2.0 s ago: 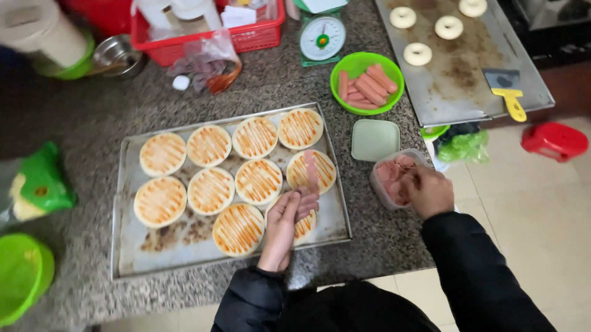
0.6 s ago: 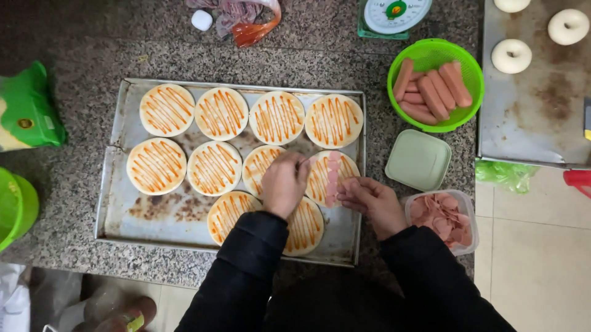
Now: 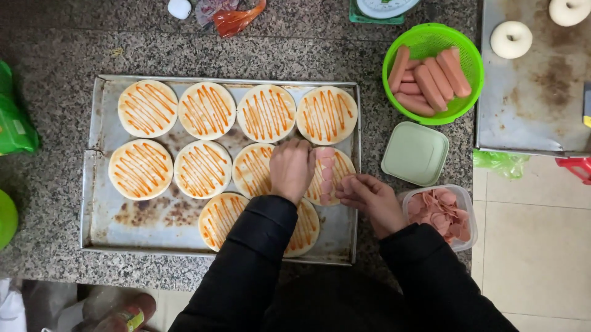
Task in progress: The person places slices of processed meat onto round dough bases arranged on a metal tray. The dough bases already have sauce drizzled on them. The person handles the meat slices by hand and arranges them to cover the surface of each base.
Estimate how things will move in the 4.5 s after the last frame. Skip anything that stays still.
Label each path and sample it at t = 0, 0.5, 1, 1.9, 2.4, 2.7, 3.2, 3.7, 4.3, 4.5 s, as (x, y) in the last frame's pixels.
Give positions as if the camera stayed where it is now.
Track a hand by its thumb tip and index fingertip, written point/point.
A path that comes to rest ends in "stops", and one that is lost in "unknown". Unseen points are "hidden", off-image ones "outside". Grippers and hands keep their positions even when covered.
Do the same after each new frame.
small stack of pink meat slices: (347, 185) (348, 184) (338, 184) (342, 187) (343, 187) (342, 187) (341, 186) (332, 189) stops
left hand: (313, 152)/(307, 154) (316, 150)/(307, 149) (332, 182)/(331, 180) (306, 160)/(299, 161) (307, 169)/(307, 163) (305, 169)/(306, 164) (311, 172)/(311, 166) (324, 190)/(321, 191) (302, 171)/(296, 171) (302, 171)/(294, 172)
right hand: (351, 179)/(345, 178) (353, 178)/(344, 178) (341, 183)/(336, 175) (345, 185)/(339, 183) (346, 184)/(339, 185) (346, 183)/(338, 187) (345, 181)/(338, 182) (340, 181)/(335, 182) (343, 183)/(336, 188) (343, 183)/(335, 187)

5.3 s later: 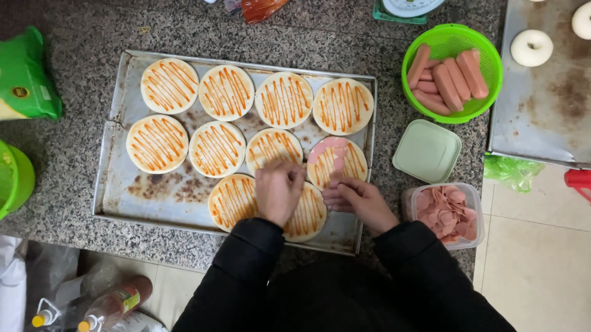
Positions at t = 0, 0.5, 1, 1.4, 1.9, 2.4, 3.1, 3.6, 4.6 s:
small stack of pink meat slices: hidden hidden hidden (443, 201) (435, 204) (403, 205) (349, 202) (347, 199) (346, 195)
left hand: (308, 174)/(305, 176) (311, 170)/(303, 174) (304, 165)/(297, 171) (317, 194)/(310, 200) (329, 213)/(321, 219) (365, 224)/(364, 221) (341, 207)/(341, 201) (306, 184)/(304, 187) (334, 190)/(329, 188)
right hand: (337, 186)/(329, 183) (342, 186)/(332, 186) (351, 188)/(340, 188) (440, 193)/(444, 188) (435, 198)/(441, 195) (407, 205)/(402, 200) (344, 200)/(342, 187) stops

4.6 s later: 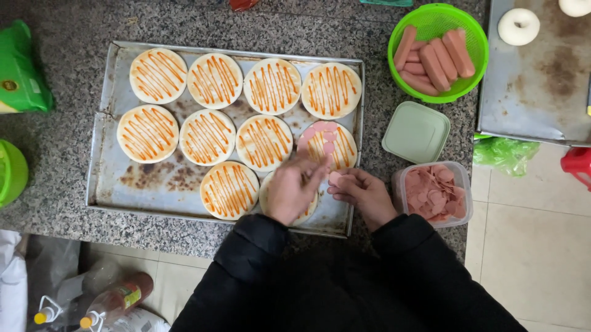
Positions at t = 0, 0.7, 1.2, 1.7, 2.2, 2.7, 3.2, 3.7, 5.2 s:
small stack of pink meat slices: (336, 179) (343, 182) (343, 182) (342, 184) (341, 180) (340, 177) (348, 169) stops
left hand: (323, 173)/(319, 172) (317, 171)/(310, 175) (325, 175)/(318, 180) (315, 169)/(306, 167) (338, 179)/(329, 176) (326, 168)/(324, 166) (322, 138)/(319, 139) (319, 136)/(311, 138) (320, 151)/(316, 156)
right hand: (338, 181)/(337, 173) (342, 180)/(341, 171) (342, 180)/(340, 173) (343, 181)/(339, 173) (344, 174)/(341, 167) (342, 171)/(336, 167) (350, 164)/(344, 165) (349, 166)/(346, 165) (346, 166)/(342, 168)

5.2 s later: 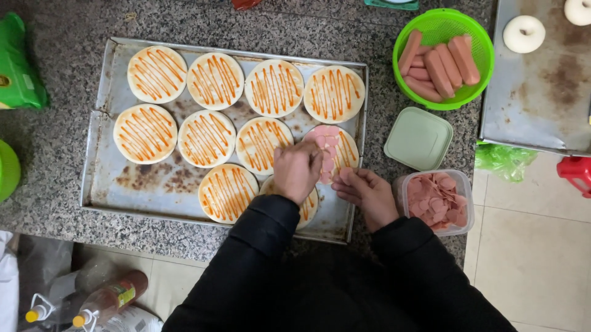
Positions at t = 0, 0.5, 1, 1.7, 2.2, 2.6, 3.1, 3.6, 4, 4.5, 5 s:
small stack of pink meat slices: (346, 174) (341, 176) (336, 179) (346, 176) (339, 176) (338, 177) (345, 174) (339, 173) (327, 182) hidden hidden
left hand: (321, 156)/(316, 160) (318, 152)/(311, 145) (331, 173)/(329, 168) (317, 166)/(308, 168) (338, 179)/(336, 176) (325, 173)/(323, 174) (314, 147)/(308, 147) (321, 155)/(313, 158) (325, 178)/(321, 176) (314, 160)/(309, 161) (309, 156)/(301, 160)
right hand: (347, 172)/(343, 173) (344, 174)/(340, 172) (339, 179)/(336, 173) (346, 177)/(345, 174) (341, 171)/(337, 175) (345, 169)/(340, 175) (345, 170)/(342, 173) (341, 172)/(338, 171) (330, 180)/(328, 177) (336, 179)/(331, 176) (337, 178)/(331, 178)

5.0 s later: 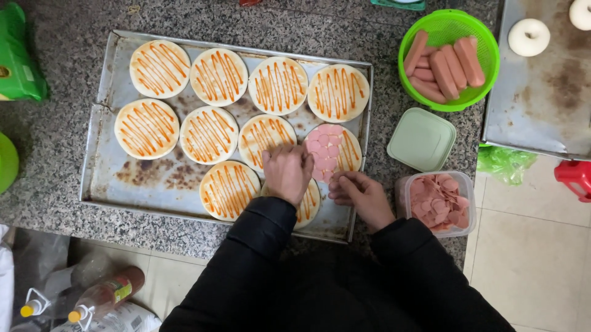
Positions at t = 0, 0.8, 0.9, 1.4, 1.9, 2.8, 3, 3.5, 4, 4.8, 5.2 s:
small stack of pink meat slices: hidden (451, 205) (460, 206) (438, 190) (442, 193) (381, 162) (387, 151) (389, 145) (383, 146) (391, 146) (397, 144)
left hand: (312, 155)/(304, 159) (339, 186)/(334, 190) (345, 192)/(340, 194) (370, 213)/(360, 217) (395, 216)/(392, 215) (355, 146)/(349, 151) (350, 136)/(346, 137) (342, 134)/(335, 135) (355, 130)/(347, 133) (358, 139)/(352, 143) (354, 142)/(348, 143)
right hand: (341, 178)/(334, 177) (456, 206)/(451, 202) (467, 208)/(466, 203) (429, 186)/(431, 183) (443, 193)/(443, 182) (385, 158)/(381, 155) (391, 149)/(387, 140) (392, 143)/(387, 140) (385, 145)/(385, 141) (399, 137)/(393, 141) (399, 141)/(395, 141)

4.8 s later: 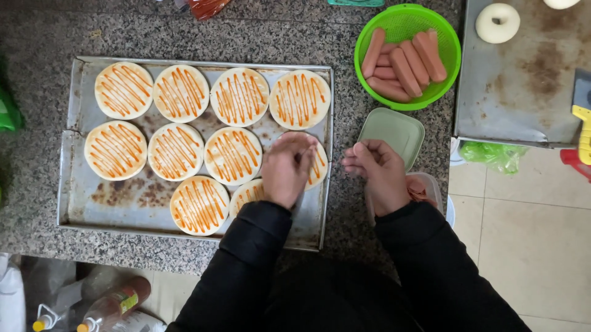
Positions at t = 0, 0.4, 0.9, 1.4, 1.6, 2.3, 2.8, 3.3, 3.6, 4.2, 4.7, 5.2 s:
small stack of pink meat slices: (353, 153) (359, 150) (347, 154) (320, 181) hidden hidden hidden hidden hidden hidden hidden hidden
small stack of pink meat slices: hidden hidden hidden hidden hidden hidden hidden (415, 191) (404, 191) (411, 193) (367, 199) (361, 187)
left hand: (317, 149)/(312, 153) (319, 150)/(313, 152) (326, 149)/(316, 153) (317, 181)/(308, 184) (286, 162)/(282, 167) (293, 155)/(286, 154) (284, 157)/(281, 153) (303, 186)/(298, 186) (314, 197)/(309, 197) (319, 204)/(315, 203) (358, 210)/(354, 201) (315, 183)/(314, 183)
right hand: (358, 144)/(355, 148) (360, 147)/(358, 147) (348, 153)/(345, 151) (323, 180)/(321, 177) (326, 177)/(324, 174) (327, 178)/(324, 175) (338, 174)/(333, 173) (423, 192)/(425, 188) (397, 194)/(406, 189) (413, 192)/(420, 186) (370, 191)/(370, 182) (361, 182)/(359, 174)

